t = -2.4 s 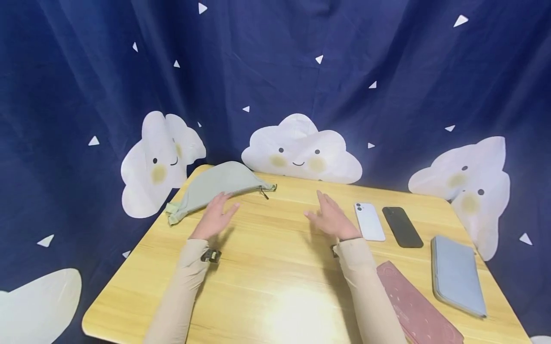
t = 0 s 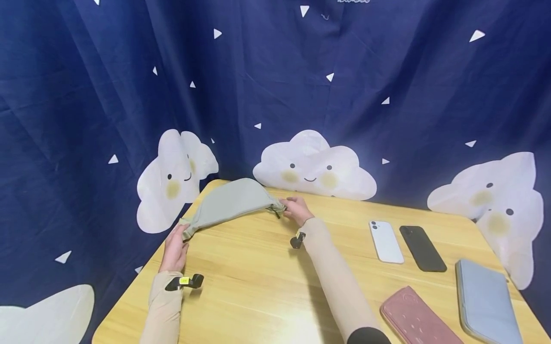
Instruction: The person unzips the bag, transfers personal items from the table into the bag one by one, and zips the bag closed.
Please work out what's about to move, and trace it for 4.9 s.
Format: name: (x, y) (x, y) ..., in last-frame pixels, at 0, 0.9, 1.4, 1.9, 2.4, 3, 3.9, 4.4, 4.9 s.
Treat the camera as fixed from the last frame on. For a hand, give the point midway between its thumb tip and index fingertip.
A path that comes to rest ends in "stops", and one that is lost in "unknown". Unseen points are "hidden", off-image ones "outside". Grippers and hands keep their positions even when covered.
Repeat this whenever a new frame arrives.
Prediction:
pale green zippered waist bag: (233, 200) (239, 203) (252, 205) (265, 208) (276, 210) (280, 211) stops
left hand: (181, 224) (188, 224) (199, 223) (213, 222) (225, 222) (232, 208) (314, 230) (315, 231) (316, 235)
right hand: (281, 200) (286, 210) (299, 213) (311, 219) (324, 225) (328, 226) stops

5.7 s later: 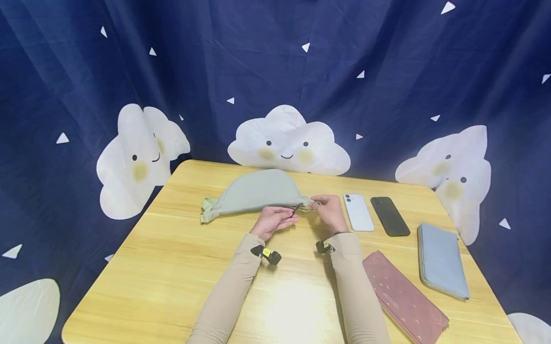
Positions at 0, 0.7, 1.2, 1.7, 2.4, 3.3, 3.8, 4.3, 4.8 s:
left hand: (292, 213) (292, 214) (291, 214) (291, 215) (290, 215) (290, 216) (289, 219) (284, 222) (283, 223)
right hand: (310, 202) (312, 201) (315, 199) (316, 199) (318, 199) (320, 198) stops

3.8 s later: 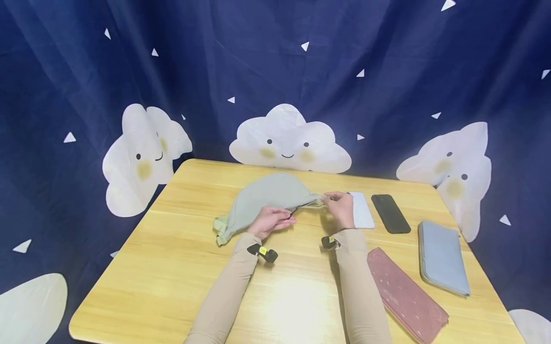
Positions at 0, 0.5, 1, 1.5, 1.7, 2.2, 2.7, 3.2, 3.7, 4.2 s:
left hand: (290, 215) (286, 218) (284, 219) (283, 220) (283, 220) (281, 221) (280, 221) stops

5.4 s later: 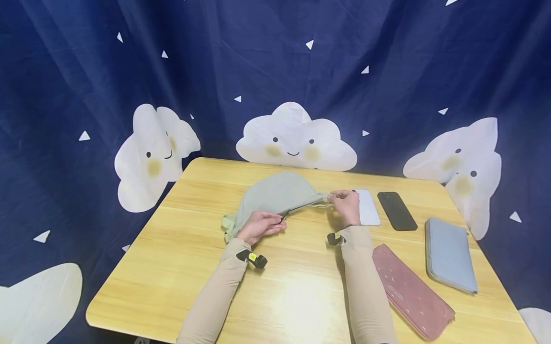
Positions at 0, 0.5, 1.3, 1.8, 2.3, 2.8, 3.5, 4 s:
left hand: (280, 220) (280, 220) (277, 221) (275, 221) (273, 221) (273, 222) (268, 223) (267, 223)

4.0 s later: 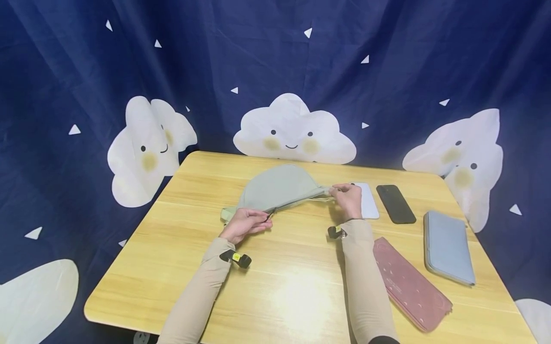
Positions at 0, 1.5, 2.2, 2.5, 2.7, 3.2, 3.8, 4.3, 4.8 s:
left hand: (265, 218) (257, 221) (255, 222) (254, 223) (252, 223) (250, 224) (247, 225) (244, 226) (241, 228)

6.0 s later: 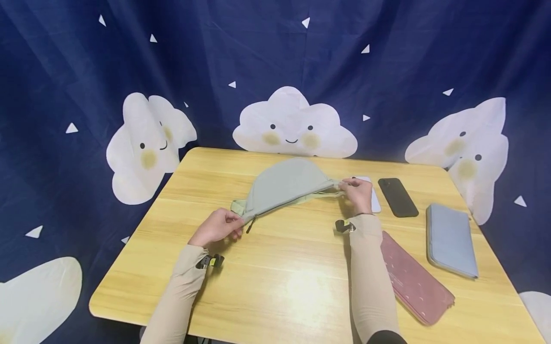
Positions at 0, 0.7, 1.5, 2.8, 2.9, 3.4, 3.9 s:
pale green zippered waist bag: (287, 184) (290, 182) (289, 183) (279, 180) stops
left hand: (242, 225) (270, 201) (264, 204) (256, 196) stops
right hand: (341, 182) (342, 182) (337, 183) (330, 178) (330, 176) (358, 174) (394, 212)

